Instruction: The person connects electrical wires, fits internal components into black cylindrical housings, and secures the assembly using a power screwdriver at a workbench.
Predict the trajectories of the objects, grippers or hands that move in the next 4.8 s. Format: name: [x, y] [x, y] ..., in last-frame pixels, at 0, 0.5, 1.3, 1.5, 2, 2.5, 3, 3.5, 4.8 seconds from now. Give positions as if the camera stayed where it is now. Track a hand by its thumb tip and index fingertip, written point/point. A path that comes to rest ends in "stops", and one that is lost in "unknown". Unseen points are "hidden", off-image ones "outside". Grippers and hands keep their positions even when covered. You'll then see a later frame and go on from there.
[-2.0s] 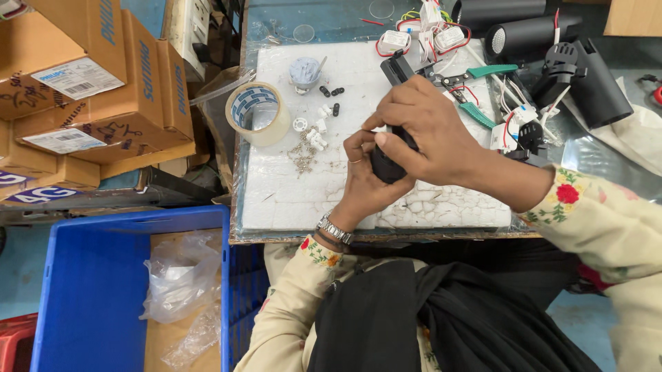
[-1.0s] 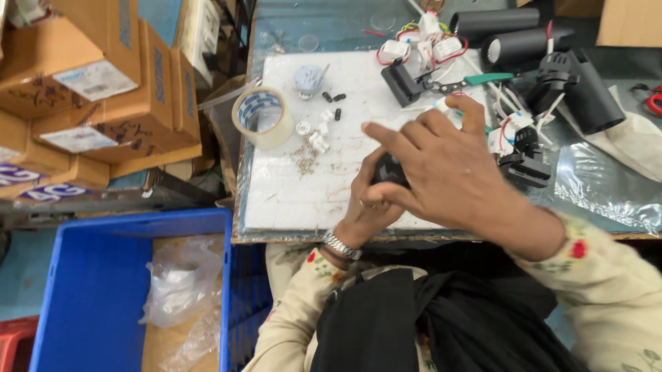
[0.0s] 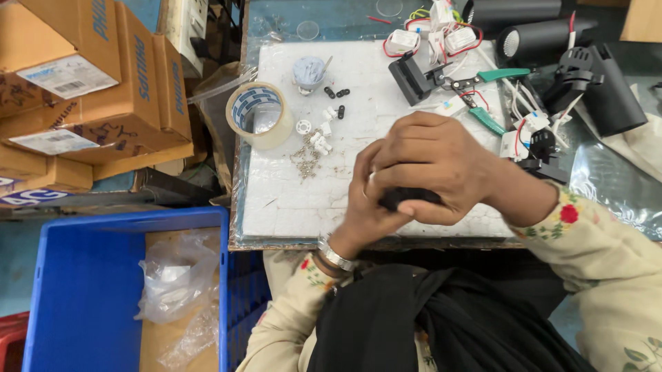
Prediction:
black cylindrical light housing with track adapter: [408, 194] [403, 184] [401, 189] [400, 193] [393, 189] [410, 182] [404, 177] [401, 174] [401, 168]
small black screw: hidden hidden hidden hidden hidden hidden [425, 198] [411, 199] [418, 183]
left hand: [415, 205]/[402, 167] [426, 202]/[409, 196] [428, 206]/[400, 189] [427, 213]/[397, 192] [419, 205]/[393, 187] [431, 199]/[413, 182] [415, 202]/[410, 182] [408, 205]/[413, 195] [421, 190]/[408, 188]
right hand: [401, 205]/[376, 187] [393, 133]/[392, 157] [394, 126]/[386, 159] [408, 120]/[382, 154] [467, 142]/[470, 132] [450, 138]/[451, 118] [432, 205]/[444, 177] [419, 200]/[433, 180] outside/[643, 11]

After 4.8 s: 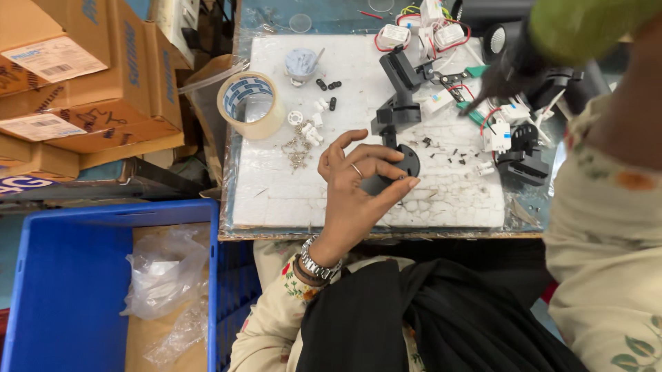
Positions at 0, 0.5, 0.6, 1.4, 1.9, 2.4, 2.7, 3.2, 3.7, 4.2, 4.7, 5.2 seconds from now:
black cylindrical light housing with track adapter: [393, 163] [388, 168] [388, 168] [389, 172] [386, 174] [389, 176] [386, 182] [387, 179] [385, 176] [386, 178] [396, 186] [402, 188]
green power screwdriver: [569, 26] [549, 78] [550, 78] [536, 74] [532, 77] [552, 80] [537, 80] [546, 80] [538, 78] [542, 80] [550, 17] [508, 67]
left hand: [413, 185]/[400, 182] [412, 188]/[398, 183] [412, 188]/[398, 183] [413, 197]/[398, 182] [409, 191]/[394, 181] [411, 193]/[399, 180] [411, 195]/[398, 183] [410, 193]/[397, 181] [411, 194]/[398, 178] [410, 196]/[398, 182] [425, 200]/[411, 164] [435, 218]/[432, 196]
right hand: outside/[622, 10] outside/[539, 103] outside/[533, 104] outside/[507, 112] outside/[473, 79] outside/[467, 77] outside/[462, 66] outside/[453, 63] outside/[455, 77] outside/[462, 77] outside/[516, 23] outside/[493, 74]

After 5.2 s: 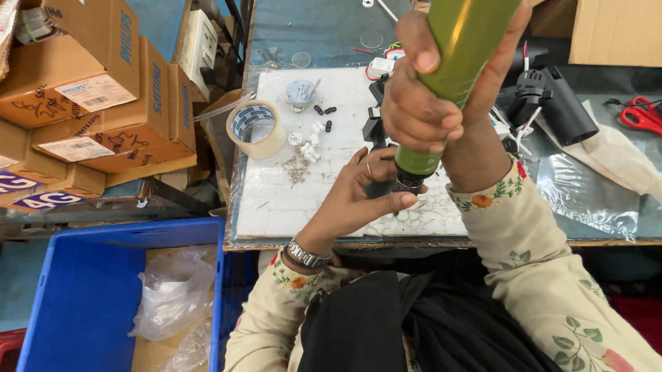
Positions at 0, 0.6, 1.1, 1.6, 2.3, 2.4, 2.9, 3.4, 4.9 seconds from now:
black cylindrical light housing with track adapter: [384, 180] [377, 176] [375, 174] [375, 176] [375, 165] stops
green power screwdriver: [450, 67] [439, 68] [441, 66] [435, 65] [506, 57] [500, 58] [481, 61] [476, 70] [473, 82]
left hand: [413, 205]/[410, 186] [418, 193]/[406, 167] [411, 191]/[395, 173] [416, 194]/[397, 172] [393, 181]/[379, 154] [391, 181]/[378, 160] [391, 184]/[378, 165] [392, 184]/[376, 168] [394, 191]/[392, 166]
right hand: outside/[435, 70] [526, 12]/[407, 85] [539, 10]/[411, 86] [527, 13]/[403, 89] [659, 46]/[485, 39] [648, 57]/[485, 42] [603, 64]/[463, 50] [588, 79]/[439, 73] [500, 98]/[446, 88]

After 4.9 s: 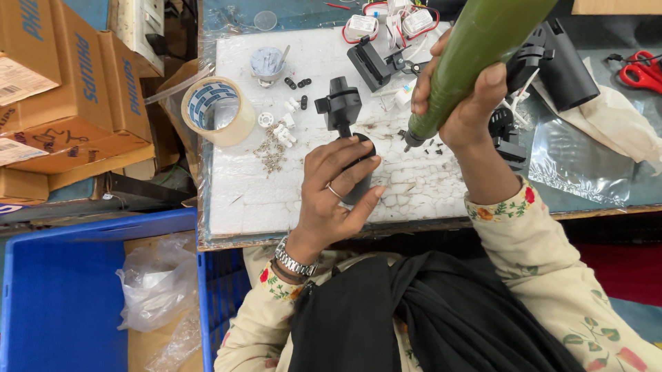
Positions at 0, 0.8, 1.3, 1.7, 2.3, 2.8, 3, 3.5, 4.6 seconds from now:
black cylindrical light housing with track adapter: [355, 163] [351, 163] [355, 161] [355, 161] [355, 171] [362, 175] [363, 176] [363, 175] [359, 172]
green power screwdriver: [471, 52] [556, 52] [547, 60] [547, 56] [551, 24] [503, 31] [495, 27] [489, 27] [521, 62]
small black screw: [405, 151] [406, 173] [382, 190] [382, 190] [378, 161] [369, 168] [371, 166] hidden hidden
left hand: [380, 189]/[375, 162] [391, 194]/[382, 168] [397, 202]/[386, 189] [397, 200]/[386, 188] [379, 190]/[366, 175] [385, 195]/[377, 184] [386, 194]/[378, 183] [386, 194]/[378, 181] [378, 192]/[369, 178]
right hand: [505, 74]/[436, 59] outside/[527, 36] outside/[536, 65] outside/[533, 85] outside/[529, 47] outside/[489, 62] outside/[480, 62] outside/[444, 29] [558, 83]/[488, 57]

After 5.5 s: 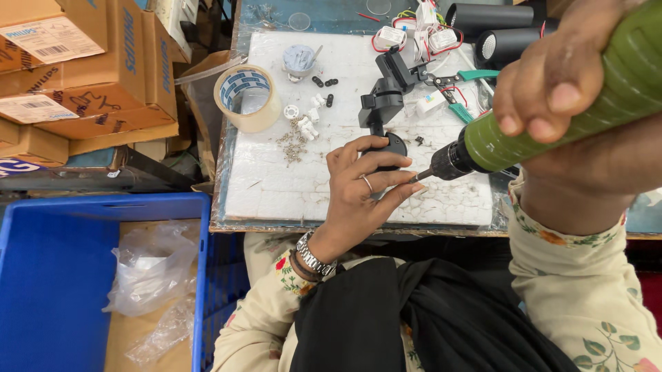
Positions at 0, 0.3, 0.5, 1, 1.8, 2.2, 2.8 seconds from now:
black cylindrical light housing with track adapter: [383, 156] [383, 156] [386, 157] [388, 165] [389, 168] [389, 167] [392, 164]
green power screwdriver: [600, 91] [598, 87] [610, 74] [521, 26] [482, 33] [467, 36] outside
small black screw: [414, 180] [414, 178] [413, 173] [381, 151] hidden hidden hidden
left hand: [415, 190]/[410, 176] [415, 187]/[411, 175] [411, 183]/[402, 159] [406, 188]/[390, 168] stops
right hand: outside/[600, 58] outside/[588, 72] outside/[601, 56] outside/[504, 48] [652, 29]/[454, 49] [618, 43]/[437, 37] outside

